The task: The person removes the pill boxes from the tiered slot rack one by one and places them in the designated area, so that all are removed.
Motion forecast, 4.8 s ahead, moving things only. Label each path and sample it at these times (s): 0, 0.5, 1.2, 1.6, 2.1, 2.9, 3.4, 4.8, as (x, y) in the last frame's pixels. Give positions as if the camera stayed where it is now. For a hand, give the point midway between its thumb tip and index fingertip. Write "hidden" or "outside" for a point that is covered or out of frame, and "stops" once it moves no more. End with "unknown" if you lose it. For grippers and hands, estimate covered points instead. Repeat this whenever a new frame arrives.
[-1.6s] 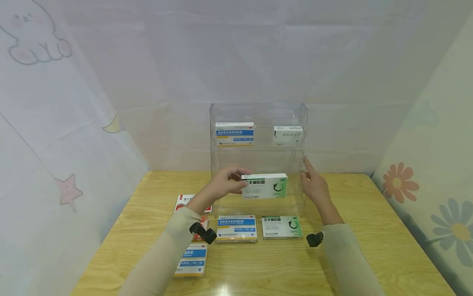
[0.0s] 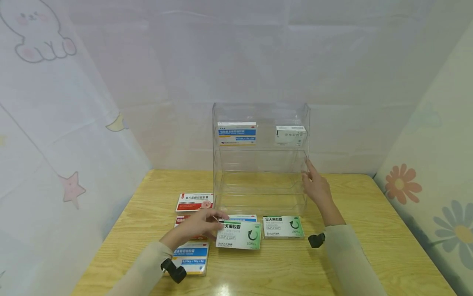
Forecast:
green and white pill box: (239, 235) (237, 246) (237, 254) stops
left hand: (220, 224) (219, 234) (218, 242) (218, 246) (218, 242) (219, 198) (216, 165) (218, 121)

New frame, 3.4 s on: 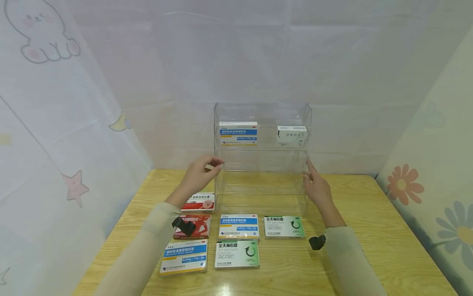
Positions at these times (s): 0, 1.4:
left hand: (217, 165) (220, 121)

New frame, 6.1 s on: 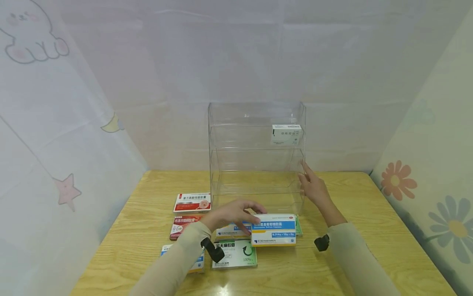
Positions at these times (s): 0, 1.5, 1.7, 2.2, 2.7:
blue and white pill box with orange stripe: (273, 229) (284, 252) (285, 254) (287, 259) (287, 259)
left hand: (257, 218) (268, 240) (267, 242) (265, 240) (259, 210)

